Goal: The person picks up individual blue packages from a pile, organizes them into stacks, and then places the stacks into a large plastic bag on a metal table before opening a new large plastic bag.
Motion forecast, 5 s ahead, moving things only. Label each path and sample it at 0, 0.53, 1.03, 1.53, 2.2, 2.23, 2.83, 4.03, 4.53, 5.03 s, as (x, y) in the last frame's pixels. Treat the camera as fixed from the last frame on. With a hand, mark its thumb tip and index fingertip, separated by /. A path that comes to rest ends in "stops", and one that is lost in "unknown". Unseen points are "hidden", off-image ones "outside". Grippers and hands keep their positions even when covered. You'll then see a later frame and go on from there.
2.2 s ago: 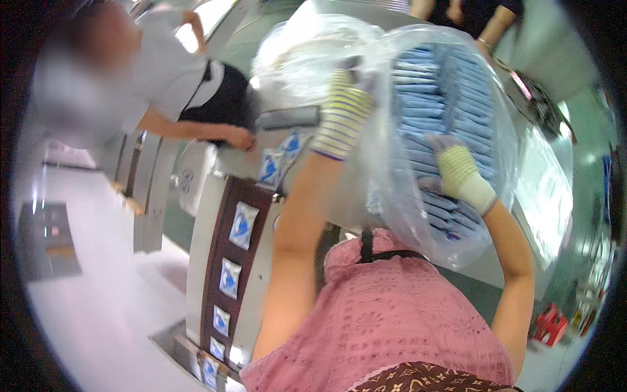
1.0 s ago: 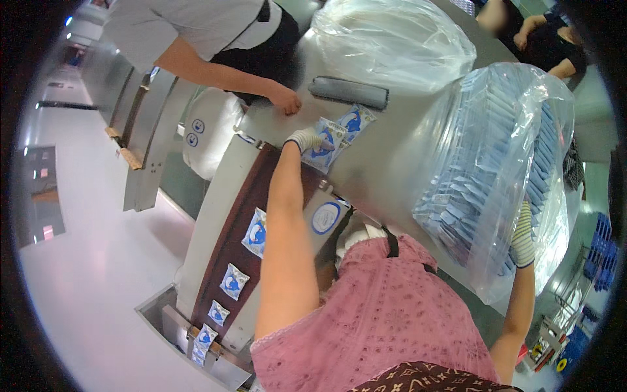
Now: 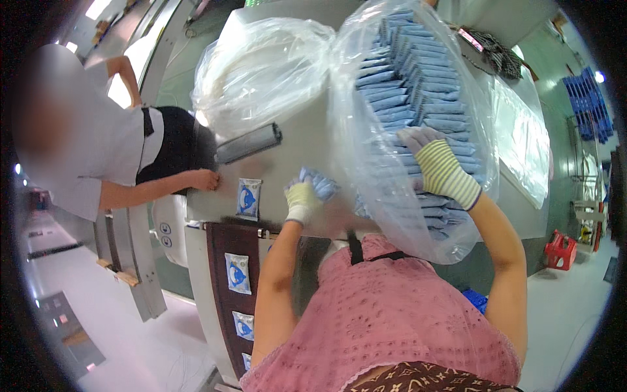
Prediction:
stack of blue packages: (317, 184) (514, 112) (460, 92) hidden hidden hidden hidden hidden hidden hidden
stack of blue packages: hidden hidden hidden hidden (243, 274) (245, 272) (271, 195) (405, 66) (376, 58) hidden
left hand: (325, 198)/(306, 176) (442, 118)/(422, 60) (373, 88)/(368, 80) (380, 109)/(363, 101) (246, 281)/(231, 276) (248, 278)/(233, 274) (276, 200)/(268, 195) (394, 92)/(383, 54) (375, 89)/(373, 68) (313, 27)/(309, 13)
right hand: (404, 185)/(404, 134) (396, 185)/(398, 137) (392, 113)/(388, 75) (380, 136)/(376, 97) (398, 128)/(389, 87) (398, 127)/(389, 86) (399, 132)/(395, 89) (391, 140)/(385, 104) (381, 75)/(379, 60) (356, 88)/(362, 66)

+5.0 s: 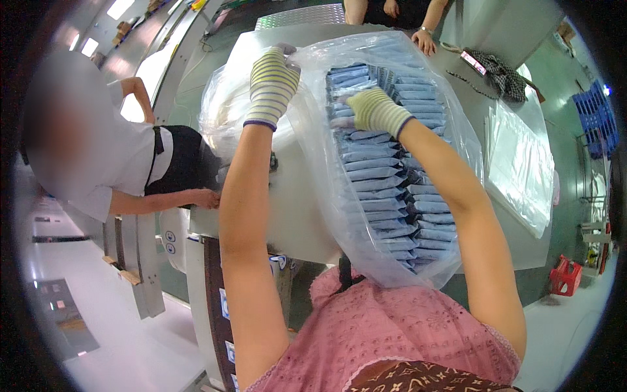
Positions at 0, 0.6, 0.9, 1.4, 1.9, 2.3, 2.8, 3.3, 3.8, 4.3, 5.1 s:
stack of blue packages: hidden (224, 328) (234, 302) (238, 222) (276, 199) (306, 200) (332, 73) (371, 72) hidden hidden hidden
left hand: (293, 67)/(291, 52) (214, 256)/(208, 252) (244, 300)/(230, 295) (258, 219)/(253, 218) (298, 212)/(290, 199) (319, 213)/(312, 192) (312, 123)/(322, 105) (367, 91)/(359, 64) (321, 83)/(309, 60) (348, 73)/(331, 56) (318, 250)/(314, 236)
right hand: (337, 124)/(347, 100) (375, 107)/(370, 87) (398, 100)/(391, 87) (374, 76)/(369, 65) (406, 110)/(402, 97) (360, 116)/(366, 94) (349, 117)/(349, 98) (362, 119)/(367, 102) (341, 79)/(348, 63) (363, 88)/(368, 79) (362, 87)/(367, 77)

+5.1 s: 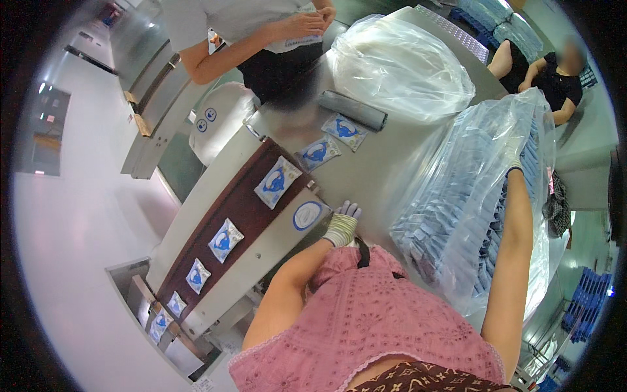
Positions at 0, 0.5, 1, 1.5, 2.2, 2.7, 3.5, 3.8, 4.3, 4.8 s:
stack of blue packages: (198, 275) (198, 275) (243, 226) (274, 219) (378, 152) (417, 165) (339, 140) (374, 149) (594, 200) (559, 121)
left hand: (352, 225)/(358, 210) (350, 225)/(356, 215) (255, 219)/(241, 206) (273, 229)/(262, 219) (355, 201)/(354, 188) (377, 219)/(381, 196) (319, 163)/(309, 154) (332, 170)/(326, 155) (548, 194)/(557, 167) (507, 113)/(514, 77)
right hand: (490, 133)/(495, 130) (496, 161)/(501, 154) (506, 183)/(511, 175) (506, 196)/(512, 187) (506, 206)/(512, 196) (503, 195)/(510, 185) (497, 145)/(503, 136) (491, 132)/(498, 125) (482, 133)/(493, 118) (478, 139)/(493, 122)

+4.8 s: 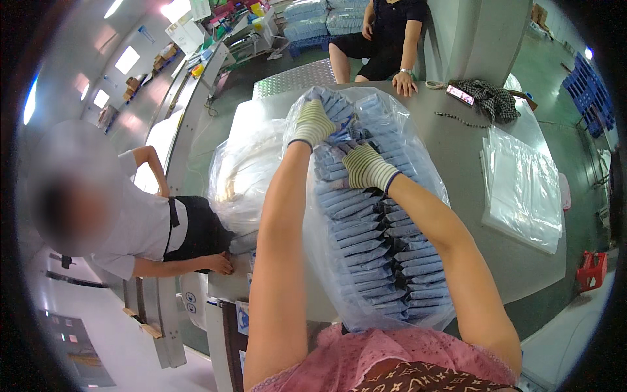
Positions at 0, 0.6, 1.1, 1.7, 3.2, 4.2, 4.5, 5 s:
large clear bag filled with blue packages: (372, 211) (376, 201) (378, 206) (382, 202) (404, 232) (379, 174) (390, 125) (286, 59)
stack of blue packages: (335, 110) (338, 125) hidden hidden hidden hidden hidden hidden
left hand: (339, 130)/(316, 92) (329, 143)/(321, 105) (303, 132)/(294, 127) (273, 109)/(278, 99) (366, 331)/(378, 315) (412, 267)/(413, 258) (428, 216)/(433, 216) (380, 292)/(381, 284)
right hand: (333, 185)/(340, 148) (362, 105)/(360, 83) (320, 134)/(321, 122) (330, 144)/(332, 129) (469, 313)/(467, 309) (498, 152)/(505, 134) (496, 171)/(504, 166) (487, 215)/(495, 213)

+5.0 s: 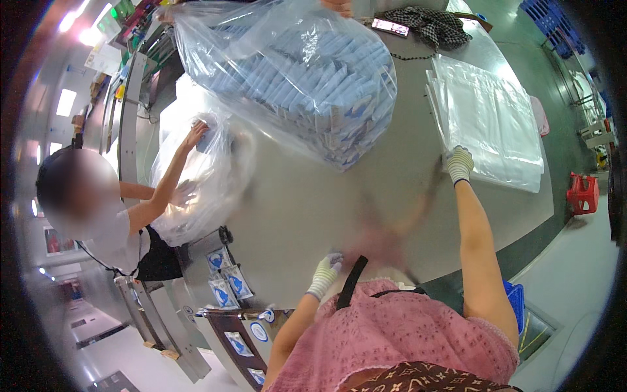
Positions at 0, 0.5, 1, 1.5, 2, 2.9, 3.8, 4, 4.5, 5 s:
empty clear plastic bag: hidden (489, 124) (491, 128) (466, 157) (406, 226) (362, 218) (389, 228) (377, 241) (349, 239) (376, 248)
left hand: (341, 263)/(341, 254) (339, 267)/(341, 258) (337, 269)/(338, 260) (340, 261)/(340, 254) (349, 265)/(347, 257) (299, 267)/(302, 264) (322, 257)/(321, 240) (352, 293)/(350, 268) (327, 284)/(328, 279) (331, 280)/(332, 273)
right hand: (449, 157)/(458, 152) (458, 152)/(462, 156) (465, 156)/(469, 163) (445, 208)/(446, 205) (363, 282)/(361, 273) (455, 171)/(459, 177) (353, 284)/(352, 275) (339, 291)/(335, 285) outside outside

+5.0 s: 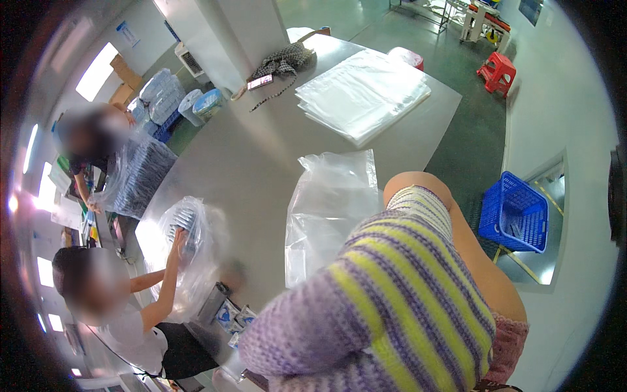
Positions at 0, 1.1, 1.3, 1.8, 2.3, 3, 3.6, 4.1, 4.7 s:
empty clear plastic bag: (331, 211) (323, 194) (315, 197) (317, 201) (300, 194) (297, 193) (293, 201) (292, 205) (295, 215)
left hand: (328, 272)/(325, 267) (292, 261)/(291, 258) (281, 271)/(282, 269) (277, 280)/(279, 278) (299, 262)/(299, 258) (325, 255)/(323, 252) (330, 252)/(326, 249) (331, 258)/(334, 254) (258, 273)/(262, 270)
right hand: (350, 329)/(310, 334) (331, 196)/(330, 196) (341, 152)/(335, 152) (351, 86)/(352, 82) (330, 263)/(323, 242) (343, 223)/(343, 219) (341, 240)/(336, 231) (340, 257)/(327, 251) (379, 223)/(379, 220)

